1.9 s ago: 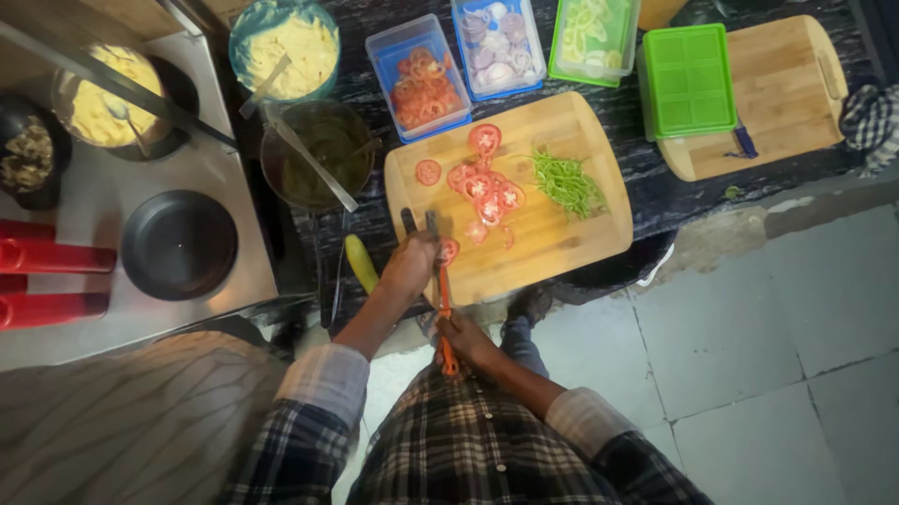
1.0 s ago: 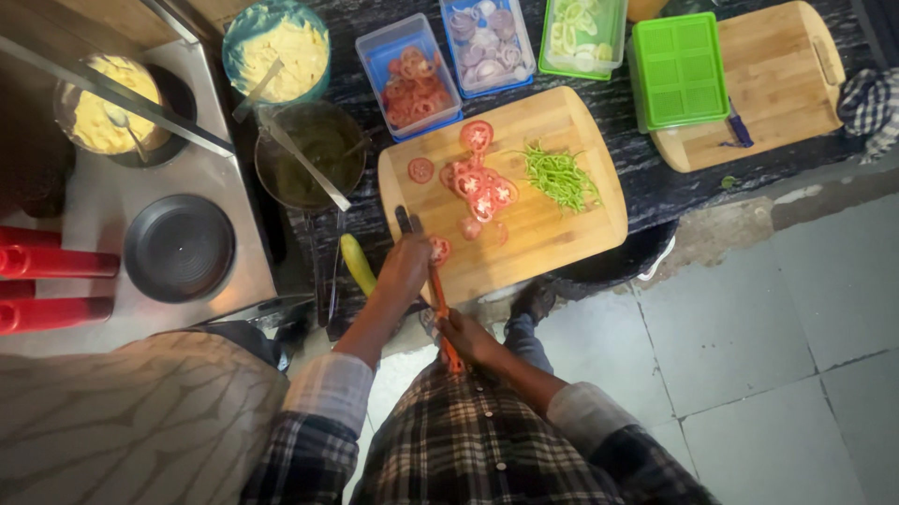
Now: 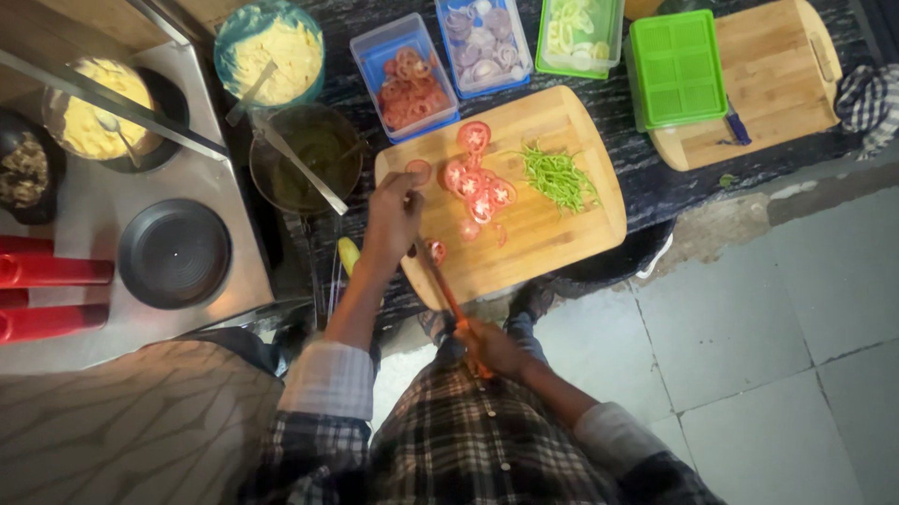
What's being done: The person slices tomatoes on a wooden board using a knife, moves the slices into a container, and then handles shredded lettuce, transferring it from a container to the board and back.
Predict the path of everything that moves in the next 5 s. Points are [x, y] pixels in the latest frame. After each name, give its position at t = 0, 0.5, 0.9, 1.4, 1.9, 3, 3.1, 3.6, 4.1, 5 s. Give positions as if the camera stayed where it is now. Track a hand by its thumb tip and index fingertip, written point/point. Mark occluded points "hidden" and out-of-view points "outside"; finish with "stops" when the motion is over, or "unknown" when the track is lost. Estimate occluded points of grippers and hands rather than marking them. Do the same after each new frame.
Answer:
orange-handled knife: [447, 295] [503, 280] [507, 283] [551, 279] [573, 273] [503, 290] [490, 294] [473, 289] [463, 289] [459, 283]
tomato chunk: [434, 250] [434, 257] hidden hidden hidden [421, 265] [421, 266] [428, 260] stops
small tomato end piece: [469, 229] [469, 229] [469, 229] [470, 231] [471, 234] [352, 250] stops
left hand: [416, 196]/[419, 179] [438, 264]/[439, 264] [440, 248]/[442, 241] [478, 240]/[483, 213] [460, 231]/[463, 225] [414, 270]/[419, 244] [416, 271]/[429, 244] [427, 269]/[441, 254] [427, 262]/[443, 240] [424, 267]/[443, 252]
right hand: [457, 333]/[455, 337] [509, 318]/[516, 326] [508, 323]/[514, 332] [538, 319]/[535, 326] [554, 313]/[553, 324] [512, 328]/[505, 314] [496, 326]/[490, 321] [482, 320]/[479, 329] [470, 318]/[470, 332] [466, 306]/[461, 329]

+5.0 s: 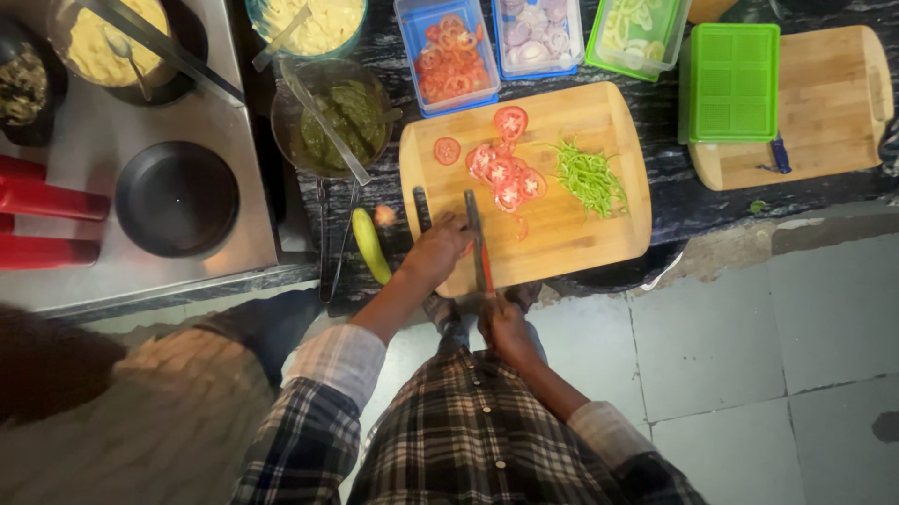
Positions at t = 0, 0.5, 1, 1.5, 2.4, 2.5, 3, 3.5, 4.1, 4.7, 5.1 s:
orange-handled knife: [486, 269] [483, 272] [475, 269] [470, 275] [461, 276] [459, 275] [460, 290] [456, 286] [442, 303] [448, 295] [462, 289]
left hand: [457, 248]/[478, 235] [459, 247]/[477, 235] [464, 249]/[472, 240] [463, 254]/[466, 251] [455, 250]/[466, 245] [455, 251]/[463, 247] [455, 251]/[462, 244] [452, 251]/[462, 247] [449, 245]/[459, 237] [454, 234]/[456, 234] [457, 179]/[468, 150]
right hand: [491, 294]/[482, 316] [486, 299]/[479, 319] [473, 301]/[470, 316] [465, 303]/[457, 319] [453, 304]/[449, 316] [451, 302]/[447, 319] [451, 314]/[444, 330] [447, 305]/[442, 323] [441, 304]/[434, 321] [449, 320]/[447, 332] [465, 324]/[461, 332]

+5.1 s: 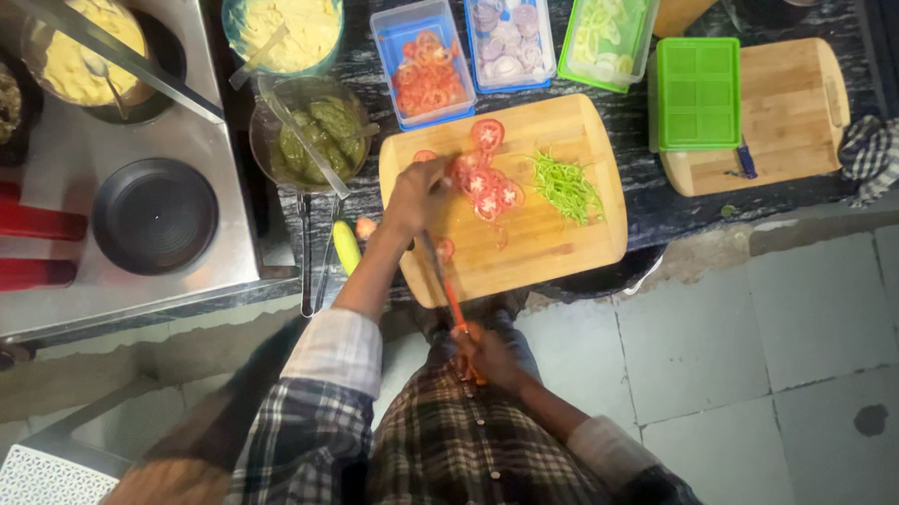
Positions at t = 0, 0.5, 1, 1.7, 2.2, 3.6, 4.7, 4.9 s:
orange-handled knife: [451, 296] [501, 295] [473, 291] [464, 287] [458, 279] [449, 279] [447, 290] [447, 293]
left hand: [443, 188]/[454, 159] [440, 246]/[447, 239] [446, 251]/[450, 248] [445, 251]/[456, 241] [446, 250]/[452, 242] [441, 252]/[454, 241] stops
right hand: [455, 331]/[451, 339] [501, 325]/[500, 338] [475, 322]/[468, 319] [461, 313]/[459, 331] [453, 309]/[452, 320] [441, 302]/[436, 318] [441, 314]/[438, 334] [439, 316]/[437, 338]

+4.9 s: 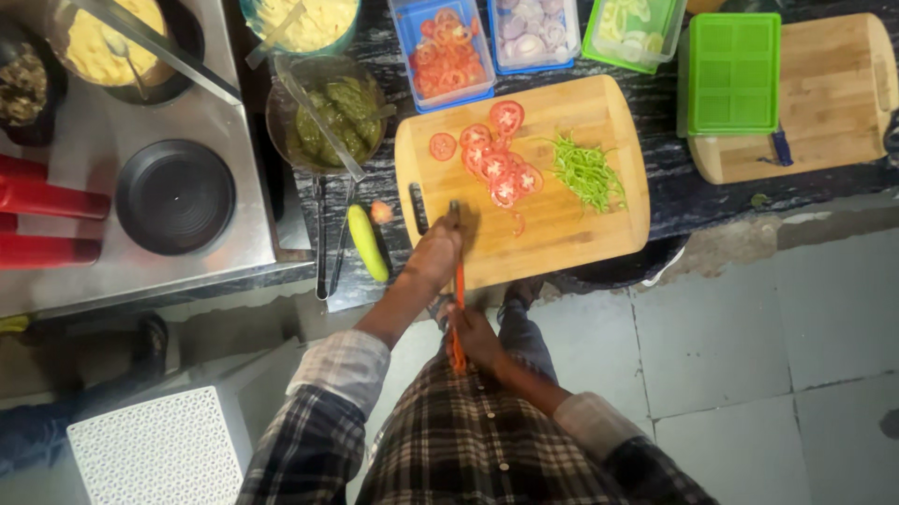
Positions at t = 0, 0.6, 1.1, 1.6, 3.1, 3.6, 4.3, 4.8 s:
orange-handled knife: [459, 285] [448, 301] [541, 278] [571, 291] [716, 252] [716, 239] [706, 231] [701, 230]
pile of tomato slices: [500, 160] [500, 160] [500, 160] [500, 160] [504, 177] [511, 168] [529, 172] [507, 99]
left hand: [452, 245]/[461, 235] [456, 251]/[466, 229] [465, 251]/[470, 223] [460, 251]/[470, 225] [516, 125]/[505, 99] [518, 169]/[489, 115] [537, 191]/[522, 153] [526, 105]/[515, 78]
right hand: [451, 308]/[449, 330] [442, 316]/[440, 329] [533, 313]/[527, 325] [561, 323]/[551, 337] [707, 280]/[692, 297] [711, 268]/[694, 284] [700, 262]/[685, 282] [686, 259]/[670, 277]

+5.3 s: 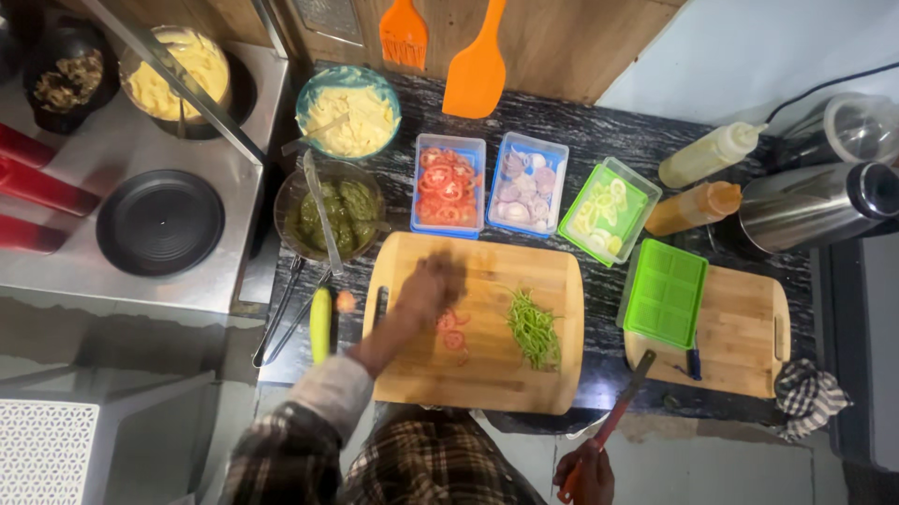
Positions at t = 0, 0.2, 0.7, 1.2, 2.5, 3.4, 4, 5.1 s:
orange-handled knife: [610, 424] [603, 415] [607, 432] [614, 443] [616, 420] [627, 444] [626, 455] [632, 426]
pile of tomato slices: [447, 182] [447, 182] [447, 182] [447, 182] [447, 182] [445, 177] [462, 185] [473, 204]
left hand: [447, 297]/[454, 287] [473, 339]/[469, 305] [462, 373]/[481, 347] [448, 266]/[461, 285] [461, 179]/[465, 153] [464, 209]/[471, 193] [456, 192]/[460, 194] [519, 335]/[535, 318]
right hand: [593, 443]/[579, 454] [590, 432]/[577, 445] [586, 435]/[572, 446] [594, 446]/[577, 459] [589, 432]/[574, 446] [657, 309]/[661, 298] [577, 455]/[574, 452] [592, 411]/[600, 412]

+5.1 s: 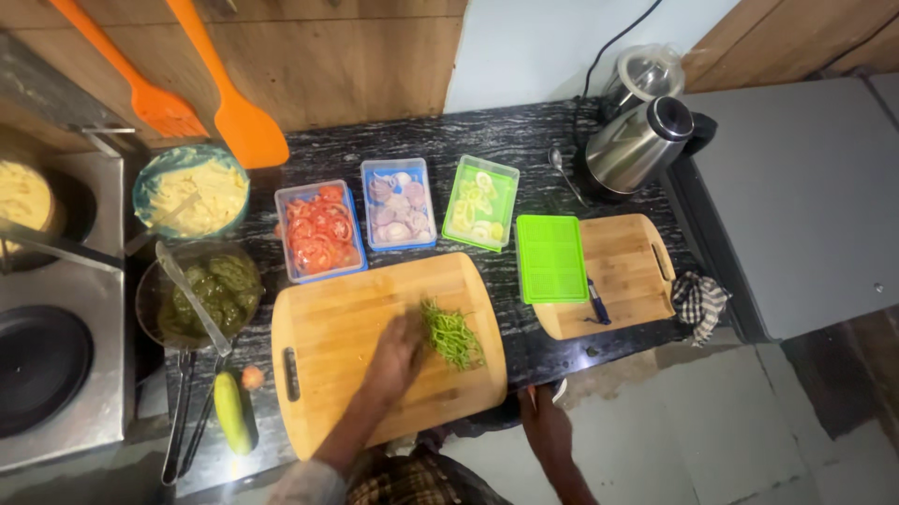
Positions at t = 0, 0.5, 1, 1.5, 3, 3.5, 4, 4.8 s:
orange-handled knife: [532, 394] [474, 337] stops
green plastic lid: [552, 258] [587, 268] [557, 257] [527, 245] [424, 433] [399, 464] [394, 484] [549, 490]
clear container of shredded lettuce: [549, 261] [582, 274] [553, 270] [522, 266] [406, 432] [380, 456] [371, 483] [323, 496]
left hand: [419, 348]/[428, 326] [436, 438]/[431, 411] [429, 403]/[434, 383] [501, 328]/[497, 314] [368, 373]/[419, 385] [330, 418]/[371, 381] [370, 411]/[395, 409] [206, 459]/[295, 413]
right hand: [523, 396]/[533, 394] [543, 317]/[550, 281] unknown

